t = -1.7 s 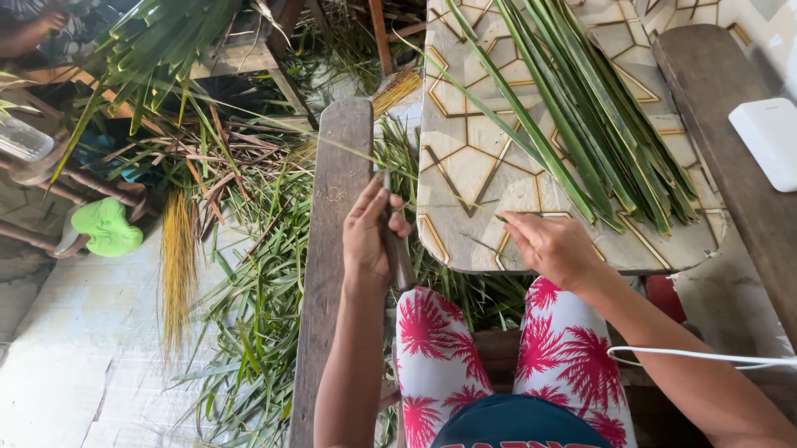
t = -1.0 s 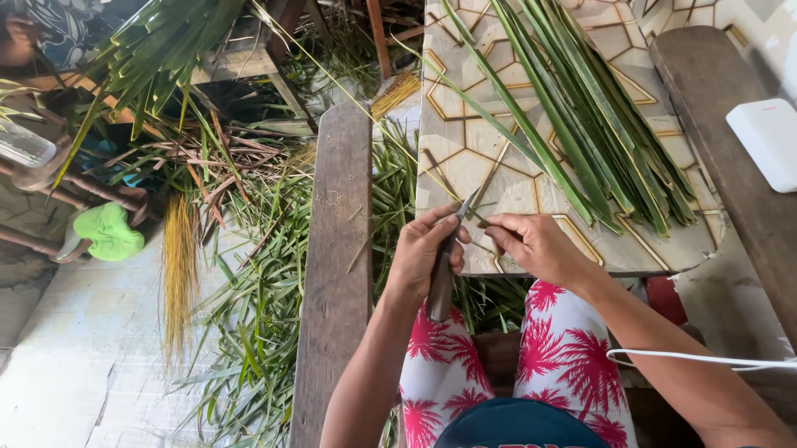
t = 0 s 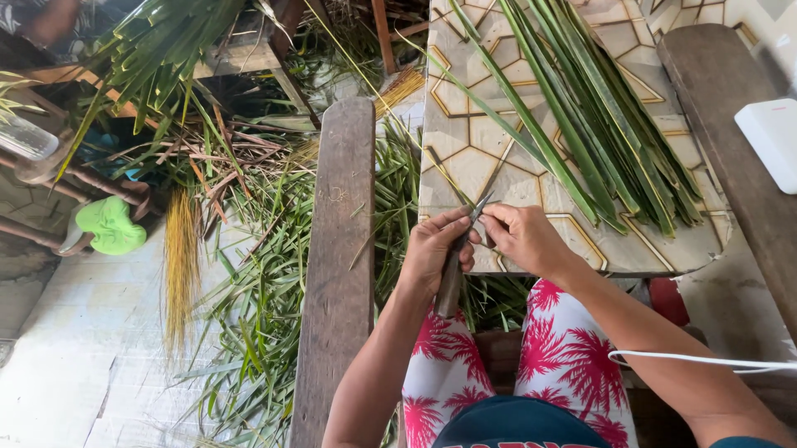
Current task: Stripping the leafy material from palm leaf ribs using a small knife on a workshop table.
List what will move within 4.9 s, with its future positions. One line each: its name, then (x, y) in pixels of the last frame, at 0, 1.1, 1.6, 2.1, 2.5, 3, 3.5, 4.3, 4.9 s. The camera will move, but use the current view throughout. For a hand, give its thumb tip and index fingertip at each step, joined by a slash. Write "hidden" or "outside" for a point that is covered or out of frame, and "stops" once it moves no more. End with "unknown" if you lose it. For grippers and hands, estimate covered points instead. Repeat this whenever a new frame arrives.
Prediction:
small knife with dark wooden handle: (457, 254) (463, 255) (434, 246) (460, 255) (426, 245) (457, 257) (415, 246) (462, 255) (407, 236)
thin stripped palm rib: (380, 100) (348, 112) (355, 129) (344, 113) (347, 125) (341, 115) (346, 124) (322, 133) (335, 140)
left hand: (468, 221)/(472, 209) (471, 222)/(477, 209) (432, 205)/(437, 204) (469, 221)/(475, 212) (426, 204)/(432, 199) (469, 224)/(475, 215) (419, 207)/(423, 192) (475, 225)/(480, 214) (402, 199)/(404, 185)
right hand: (486, 219)/(479, 228) (488, 220)/(485, 210) (482, 235)/(479, 231) (488, 218)/(480, 226) (494, 239)/(483, 237) (490, 224)/(481, 229) (500, 229)/(488, 229) (494, 220)/(487, 213) (515, 228)/(509, 223)

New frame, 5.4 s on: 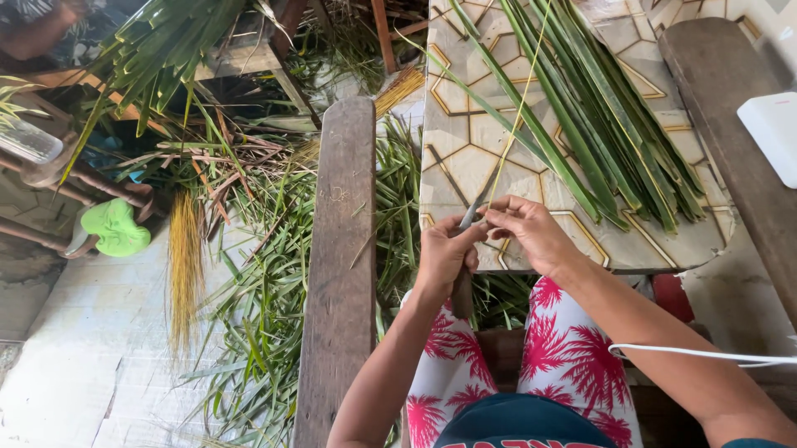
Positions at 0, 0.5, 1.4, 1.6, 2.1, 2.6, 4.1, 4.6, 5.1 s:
small knife with dark wooden handle: (462, 249) (441, 247) (458, 250) (452, 246) (438, 239) (438, 240) (406, 236) (431, 241) (459, 250)
thin stripped palm rib: (533, 68) (574, 69) (625, 255) (624, 259) (626, 266) (627, 268) (617, 259) (630, 267) (633, 258)
left hand: (484, 227)/(479, 220) (461, 221)/(458, 224) (472, 219)/(476, 209) (464, 214)/(468, 204) (445, 210)/(447, 193) (437, 205)/(439, 191) (407, 199)/(411, 181) (437, 209)/(441, 192) (466, 220)/(472, 206)
right hand: (486, 213)/(483, 211) (528, 179)/(525, 171) (499, 216)/(493, 212) (497, 217)/(490, 212) (497, 220)/(492, 217) (489, 222)/(482, 219) (506, 220)/(498, 220) (501, 222)/(492, 216) (506, 216)/(490, 207)

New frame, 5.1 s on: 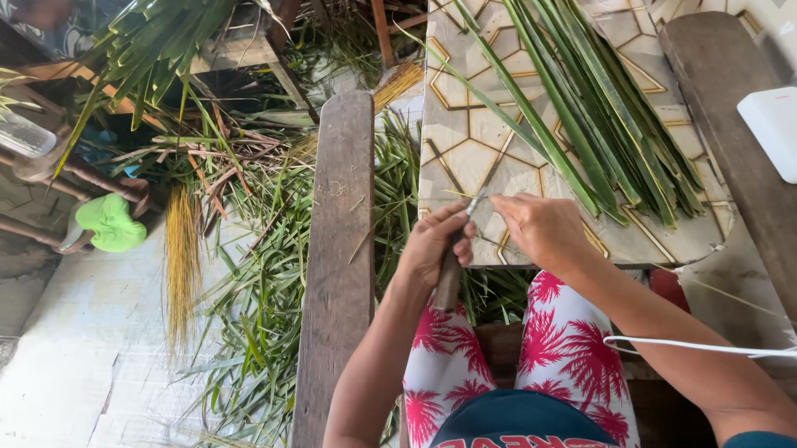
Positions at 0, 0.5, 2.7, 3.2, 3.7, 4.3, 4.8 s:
small knife with dark wooden handle: (456, 246) (435, 245) hidden hidden outside (434, 269) (437, 284)
left hand: (463, 216)/(469, 202) (440, 209)/(447, 190) unknown
right hand: (503, 212)/(488, 203) (500, 210)/(490, 202) (489, 232)/(495, 241) (498, 241)/(495, 241) (627, 179)/(626, 174) (601, 193)/(615, 195) (633, 174)/(633, 176)

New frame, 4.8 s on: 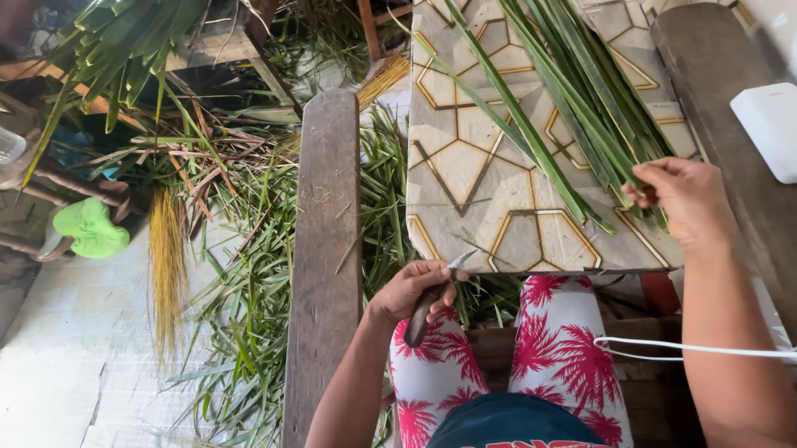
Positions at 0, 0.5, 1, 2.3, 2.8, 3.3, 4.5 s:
small knife with dark wooden handle: (433, 294) (430, 288) (430, 287) (414, 247) (356, 240) (345, 238) (348, 236)
long green palm leaflet: (570, 81) (558, 90) (556, 92) (394, 173) (314, 207) (293, 200) (277, 193)
left hand: (449, 271)/(447, 287) (443, 263)/(438, 282) (444, 263)/(437, 281) (422, 219)/(424, 209) (358, 210)/(355, 216) (340, 207)/(342, 212) (347, 206)/(343, 214)
right hand: (634, 174)/(634, 176) (621, 195)/(598, 197) (620, 195)/(597, 204) (600, 271)/(575, 255) (494, 230)/(486, 232) (448, 208)/(448, 215) (446, 227)/(443, 229)

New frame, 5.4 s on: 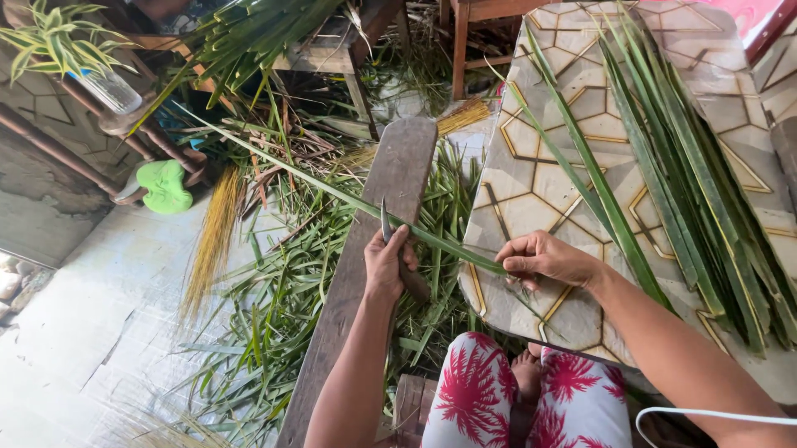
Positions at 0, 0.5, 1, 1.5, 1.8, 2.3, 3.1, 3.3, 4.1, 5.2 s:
small knife with dark wooden handle: (398, 255) (400, 255) (396, 255) (385, 254) (366, 249) (456, 269) (469, 279) stops
long green palm leaflet: (342, 195) (358, 199) (350, 202) (323, 209) (358, 212) (322, 169) (351, 128) (343, 131) (347, 130) (349, 130)
left hand: (406, 225)/(401, 234) (410, 225)/(406, 234) (405, 225)/(401, 233) (385, 220)/(390, 228) (362, 220)/(365, 222) (462, 241)/(475, 234) (478, 253)/(489, 235) (479, 252)/(490, 235) stops
right hand: (502, 268)/(499, 272) (500, 275)/(501, 278) (503, 258)/(506, 269) (526, 232)/(522, 227) (526, 227)/(521, 221) (507, 263)/(495, 259) (508, 229)/(515, 251) (506, 231)/(513, 252) (507, 233)/(512, 253) (509, 233)/(512, 245)

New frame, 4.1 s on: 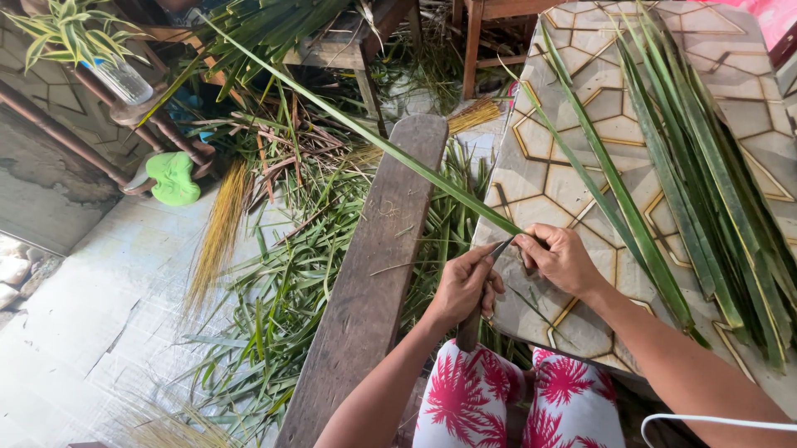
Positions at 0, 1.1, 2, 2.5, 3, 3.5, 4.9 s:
small knife with dark wooden handle: (478, 289) (477, 288) (476, 288) (470, 286) (405, 258) (432, 268) (432, 265)
long green palm leaflet: (357, 128) (360, 129) (351, 147) (353, 147) (345, 178) (333, 186) (345, 203)
left hand: (491, 259)/(504, 245) (488, 258)/(500, 245) (486, 255)/(493, 244) (482, 254)/(488, 244) (402, 222)/(406, 215) (432, 234)/(436, 225) (430, 231)/(434, 228)
right hand: (517, 237)/(522, 258) (519, 238)/(522, 250) (505, 252)/(506, 257) (502, 253)/(501, 259) (503, 265)/(501, 265) (509, 247)/(508, 237) (522, 245)/(512, 239)

